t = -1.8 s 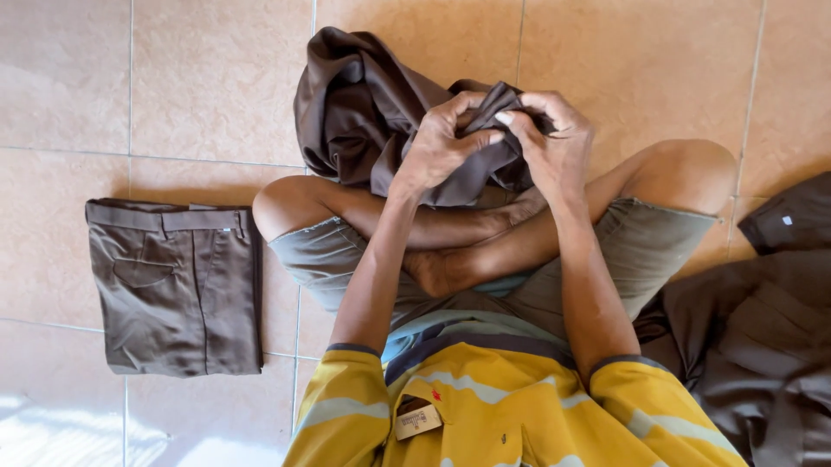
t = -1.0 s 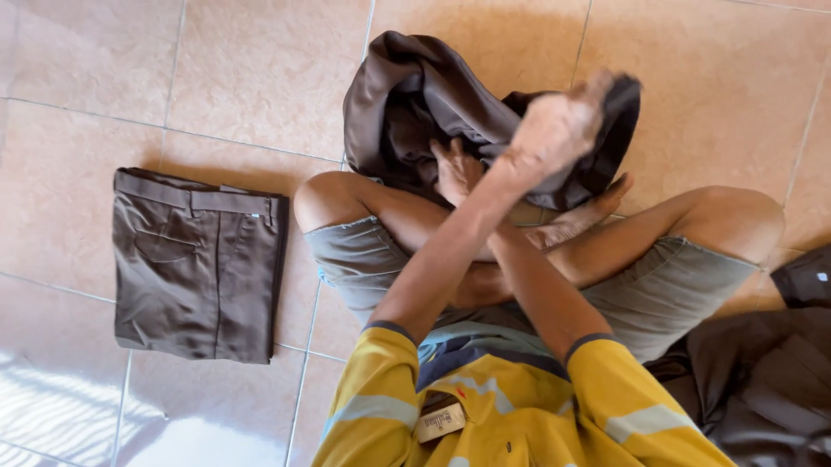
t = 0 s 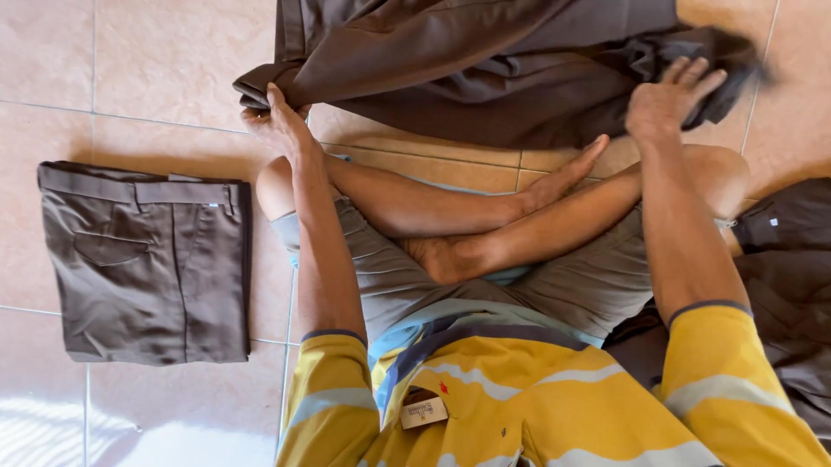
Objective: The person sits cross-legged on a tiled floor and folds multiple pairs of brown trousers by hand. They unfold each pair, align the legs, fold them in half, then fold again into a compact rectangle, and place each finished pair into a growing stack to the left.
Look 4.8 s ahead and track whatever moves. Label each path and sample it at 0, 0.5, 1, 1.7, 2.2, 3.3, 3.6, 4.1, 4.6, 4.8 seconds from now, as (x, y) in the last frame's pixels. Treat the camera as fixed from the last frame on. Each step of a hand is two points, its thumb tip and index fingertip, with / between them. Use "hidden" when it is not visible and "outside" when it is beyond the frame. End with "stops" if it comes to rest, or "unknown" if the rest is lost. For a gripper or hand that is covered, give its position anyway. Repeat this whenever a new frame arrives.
brown trousers: (487, 67) (503, 80) (489, 84) (497, 90) (493, 69) (510, 67) (514, 67) (513, 68) (483, 63) (470, 56)
left hand: (270, 87)/(266, 101) (278, 88)/(264, 97) (269, 90)/(256, 101) (271, 94)/(260, 106) (266, 93)/(258, 104) (268, 86)/(262, 106) (268, 86)/(264, 106) (267, 87)/(263, 107) (379, 70)/(319, 57) (473, 75)/(475, 33)
right hand: (636, 114)/(650, 94) (533, 75)/(532, 72) (529, 70)/(522, 55) (521, 126)/(514, 115) (543, 95)/(531, 87) (549, 91)/(540, 79) (553, 89)/(545, 87) (550, 86)/(544, 85) (542, 81)/(524, 76) (511, 68)/(490, 52)

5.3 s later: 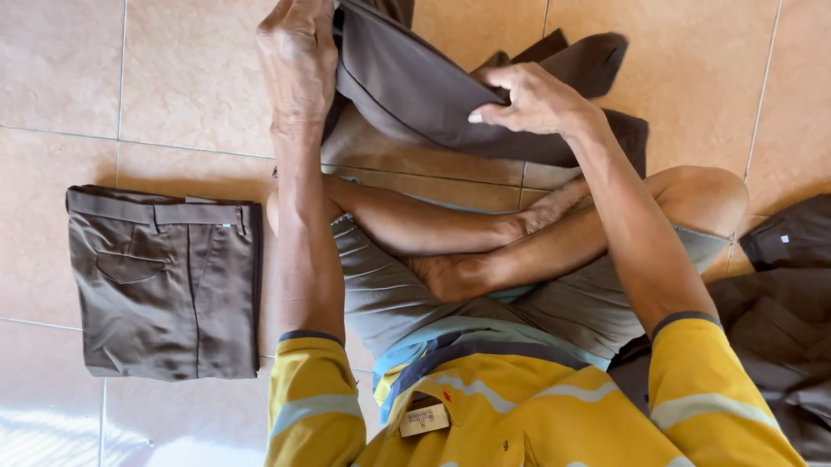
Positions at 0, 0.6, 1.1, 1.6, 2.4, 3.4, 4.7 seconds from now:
brown trousers: (435, 93) (388, 86) (329, 24) (440, 94) (448, 85) (490, 51) (415, 76)
left hand: (313, 6)/outside outside/(185, 17) outside (324, 141)/(322, 128) (359, 135)/(361, 121) (308, 94)/(310, 67) (414, 147)/(407, 129)
right hand: (472, 118)/(481, 103) (550, 135)/(561, 135) (746, 9)/(803, 14) (545, 151)/(554, 128) (573, 134)/(570, 123) (684, 74)/(670, 56) (578, 119)/(585, 121)

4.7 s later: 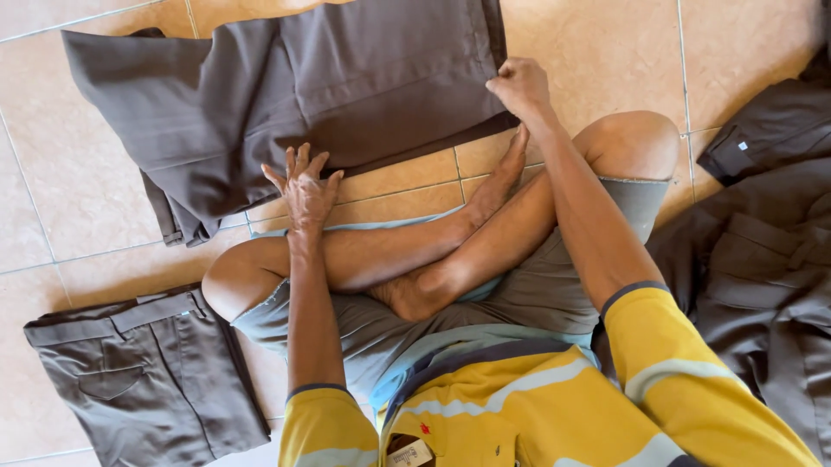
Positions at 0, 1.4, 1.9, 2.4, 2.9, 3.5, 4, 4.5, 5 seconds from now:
brown trousers: (312, 104) (316, 102) (317, 102) (318, 107) (287, 118) (354, 85) (361, 91) (361, 81) (351, 84)
left hand: (340, 173)/(327, 157) (348, 180)/(348, 168) (354, 178)/(350, 168) (360, 182)/(354, 157) (363, 184)/(355, 160) (349, 168)/(334, 147) (252, 162)/(289, 175) (280, 143)/(227, 147) (295, 158)/(256, 160)
right hand: (495, 90)/(502, 90) (544, 88)/(542, 79) (495, 98)/(485, 81) (519, 65)/(530, 63) (437, 74)/(460, 67) (556, 41)/(593, 14) (505, 79)/(530, 47) (510, 75)/(537, 45) (520, 62)/(530, 49)

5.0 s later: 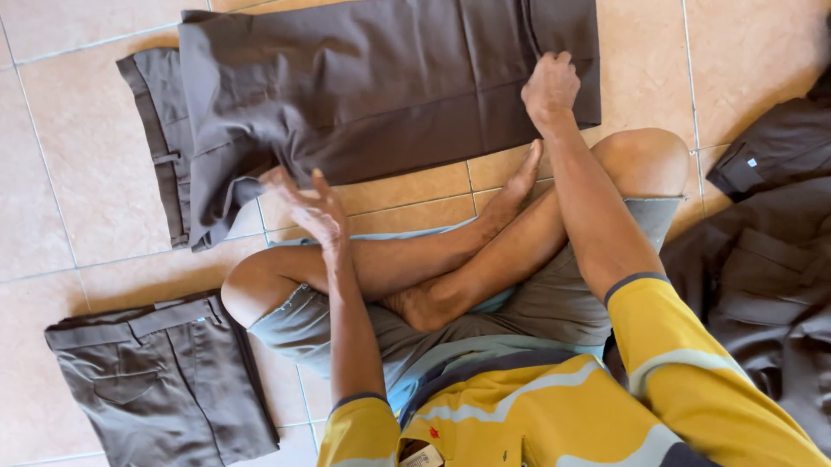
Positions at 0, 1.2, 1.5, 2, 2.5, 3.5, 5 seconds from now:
brown trousers: (370, 101) (390, 105) (392, 108) (383, 100) (392, 105) (376, 104) (351, 120)
left hand: (315, 172)/(277, 173) (355, 172)/(344, 167) (453, 117)/(424, 118) (380, 138)/(372, 144) (404, 132)/(399, 134) (338, 133)/(303, 110) (426, 164)/(448, 150)
right hand: (534, 82)/(544, 69) (586, 76)/(616, 54) (582, 67)/(607, 54) (548, 59)/(563, 68) (578, 65)/(586, 64) (540, 79)/(553, 48) (300, 85)/(303, 90)

